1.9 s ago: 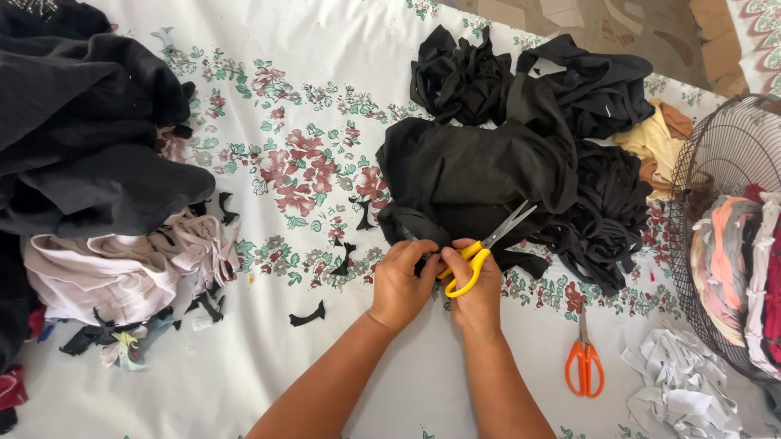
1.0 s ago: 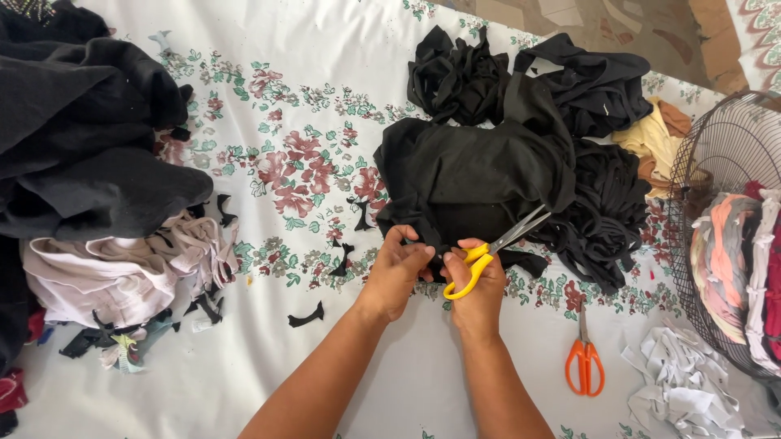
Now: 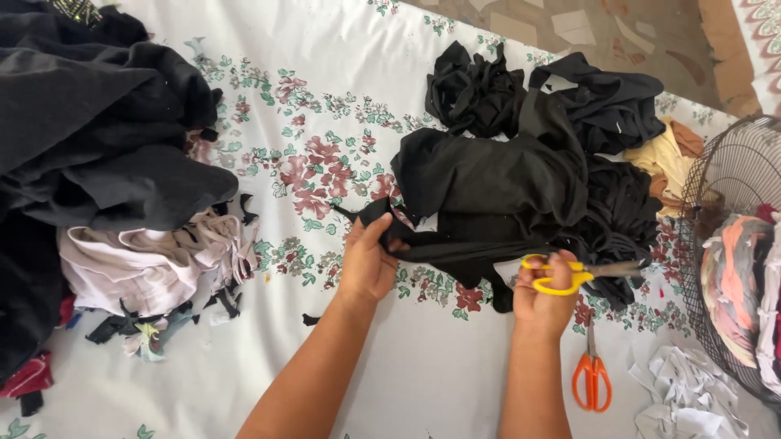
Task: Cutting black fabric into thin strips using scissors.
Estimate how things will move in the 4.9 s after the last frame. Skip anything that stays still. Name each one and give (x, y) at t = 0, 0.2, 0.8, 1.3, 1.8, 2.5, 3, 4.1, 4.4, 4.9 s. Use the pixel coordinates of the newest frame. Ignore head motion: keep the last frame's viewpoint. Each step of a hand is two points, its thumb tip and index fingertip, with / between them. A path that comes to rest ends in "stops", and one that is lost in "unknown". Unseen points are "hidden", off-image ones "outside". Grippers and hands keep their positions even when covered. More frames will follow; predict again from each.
yellow-handled scissors: (578, 273) (509, 257) (470, 263) (584, 291) (473, 258) (492, 261) (549, 283) (511, 272) (526, 270) (537, 260)
black fabric strip: (439, 249) (422, 254) (423, 237) (454, 255) (435, 278) (462, 268) (483, 298) (484, 91) hidden hidden
left hand: (384, 216)/(384, 207) (410, 229)/(411, 222) (427, 217)/(407, 195) (390, 192)/(384, 197) (450, 209)/(468, 228) (447, 259)/(454, 253) (448, 258)/(467, 247) (492, 102)/(472, 86) (430, 148)/(403, 116) (362, 133)/(375, 148)
right hand: (553, 256)/(560, 252) (475, 252)/(501, 236) (436, 270)/(445, 252) (573, 258)/(572, 264) (439, 275)/(448, 246) (461, 268)/(485, 237) (511, 288)/(521, 263) (477, 266)/(498, 246) (486, 265)/(511, 244) (501, 254)/(530, 242)

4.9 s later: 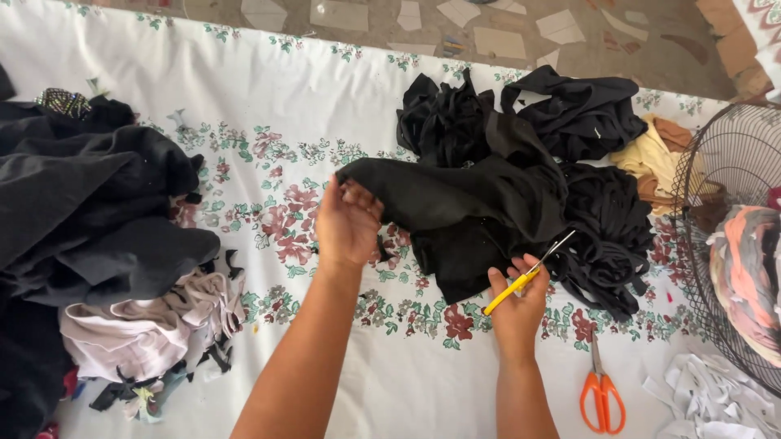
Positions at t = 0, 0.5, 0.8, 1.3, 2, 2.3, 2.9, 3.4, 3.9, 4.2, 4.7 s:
yellow-handled scissors: (528, 274) (531, 276) (538, 276) (508, 211) (634, 218) (569, 251) (462, 304) (462, 285) (470, 285) (494, 293) (511, 292)
large black fabric piece: (467, 207) (463, 211) (466, 216) (454, 259) (519, 174) (467, 245) (481, 226) (474, 227) (484, 232) stops
left hand: (337, 176)/(351, 188) (411, 224)/(408, 236) (395, 235)/(399, 222) (431, 310)/(425, 330) (338, 235)/(361, 213) (359, 252)/(395, 245) (400, 269)/(401, 269) (385, 269)/(374, 259) (379, 300)/(354, 271) (400, 276)/(433, 290) (410, 282)/(420, 267)
right hand: (490, 273)/(521, 256) (494, 272)/(529, 256) (500, 271)/(534, 257) (479, 218)/(524, 190) (575, 211)/(608, 185) (526, 250)/(503, 251) (462, 280)/(452, 287) (432, 279)/(434, 281) (432, 274)/(444, 276) (453, 287)/(464, 269) (466, 284)/(482, 262)

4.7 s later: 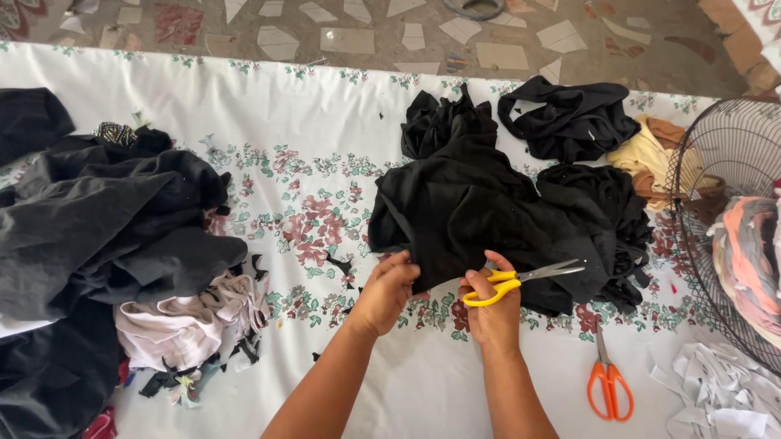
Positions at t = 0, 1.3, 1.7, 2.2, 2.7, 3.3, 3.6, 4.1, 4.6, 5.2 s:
yellow-handled scissors: (514, 279) (515, 270) (517, 270) (521, 271) (524, 273) (528, 275) (530, 275) (513, 269) (446, 283) (447, 280)
large black fabric piece: (484, 219) (481, 220) (482, 220) (481, 218) (484, 217) (485, 221) (485, 219) (486, 219) (493, 205) (491, 208)
left hand: (416, 271)/(426, 258) (431, 276)/(424, 249) (438, 278)/(439, 270) (429, 274)/(408, 242) (429, 283)/(399, 239) (439, 287)/(446, 285) (444, 281)/(440, 275) (436, 267)/(431, 262) (425, 213)/(421, 187) (434, 238)/(430, 193)
right hand: (470, 273)/(486, 253) (472, 265)/(488, 244) (467, 270)/(487, 239) (474, 267)/(495, 238) (477, 265)/(497, 240) (480, 267)/(501, 239) (485, 266)/(504, 239) (477, 265)/(499, 242) (427, 304)/(429, 281) (427, 295)/(426, 285)

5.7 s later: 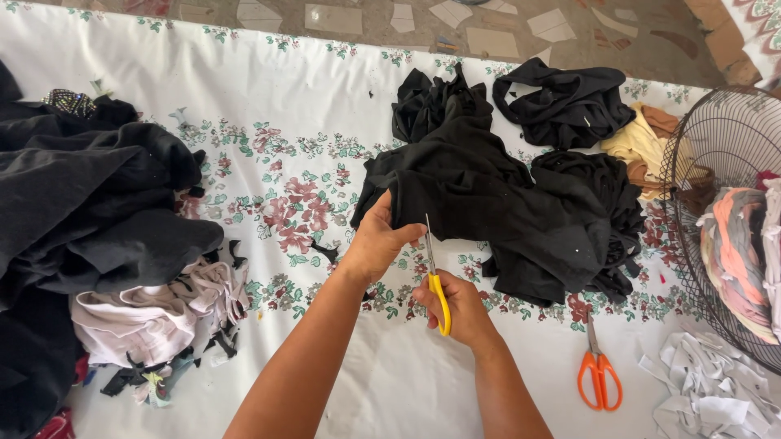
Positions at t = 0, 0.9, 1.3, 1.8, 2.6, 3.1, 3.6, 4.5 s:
yellow-handled scissors: (433, 276) (432, 276) (430, 279) (428, 281) (424, 281) (425, 280) (427, 282) (443, 289)
left hand: (424, 229)/(416, 185) (422, 236)/(421, 191) (420, 243)/(424, 199) (419, 248)/(424, 199) (416, 252)/(423, 208) (377, 203)/(360, 202) (383, 202)/(386, 207) (385, 192)/(396, 205)
right hand: (415, 288)/(419, 297) (414, 286)/(422, 299) (409, 291)/(418, 301) (406, 291)/(417, 304) (409, 288)/(415, 303) (405, 290)/(415, 304) (406, 293)/(419, 307) (435, 306)/(437, 317)

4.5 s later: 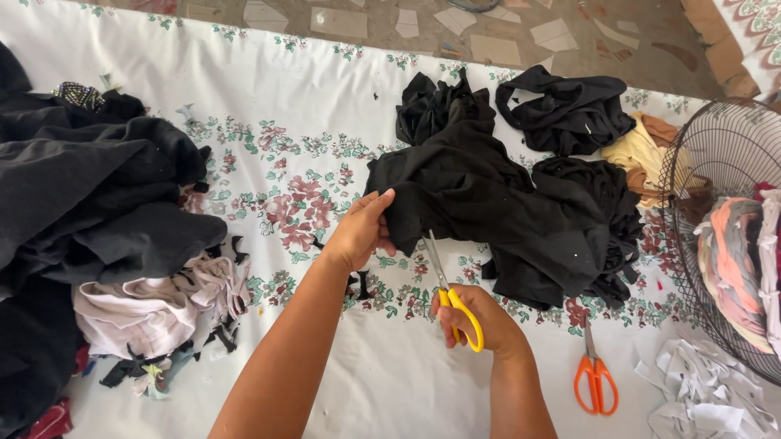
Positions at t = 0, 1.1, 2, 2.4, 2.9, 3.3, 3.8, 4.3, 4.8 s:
yellow-handled scissors: (445, 290) (436, 284) (431, 281) stops
left hand: (391, 194)/(401, 207) (398, 211)/(430, 214) (410, 265)/(428, 214) (417, 258)/(425, 212) (420, 258)/(421, 221) (420, 269)/(425, 224) (418, 249)/(414, 225) (417, 266)/(420, 221) (419, 261)/(423, 224)
right hand: (437, 306)/(439, 318) (415, 298)/(420, 306) (409, 292)/(418, 301) stops

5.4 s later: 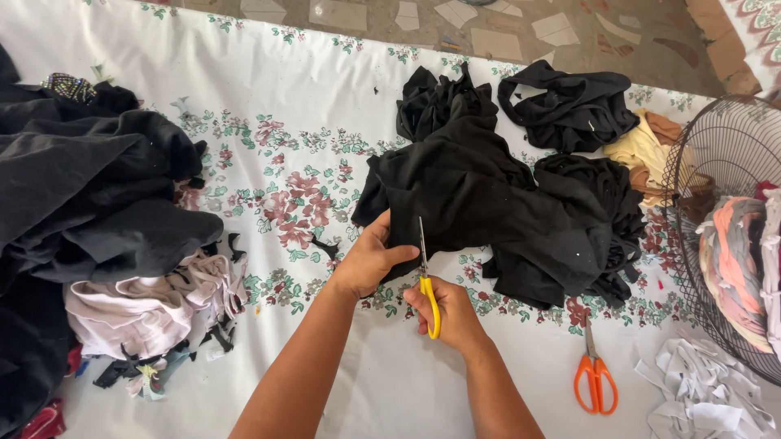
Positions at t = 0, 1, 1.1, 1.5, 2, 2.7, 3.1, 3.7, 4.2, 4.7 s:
left hand: (415, 251)/(416, 209) (411, 253)/(413, 213) (410, 250)/(412, 212) (413, 265)/(419, 215) (417, 278)/(415, 215) (415, 278)/(412, 221) (413, 258)/(414, 227) (410, 260)/(411, 222) (410, 247)/(413, 226) (419, 258)/(422, 213)

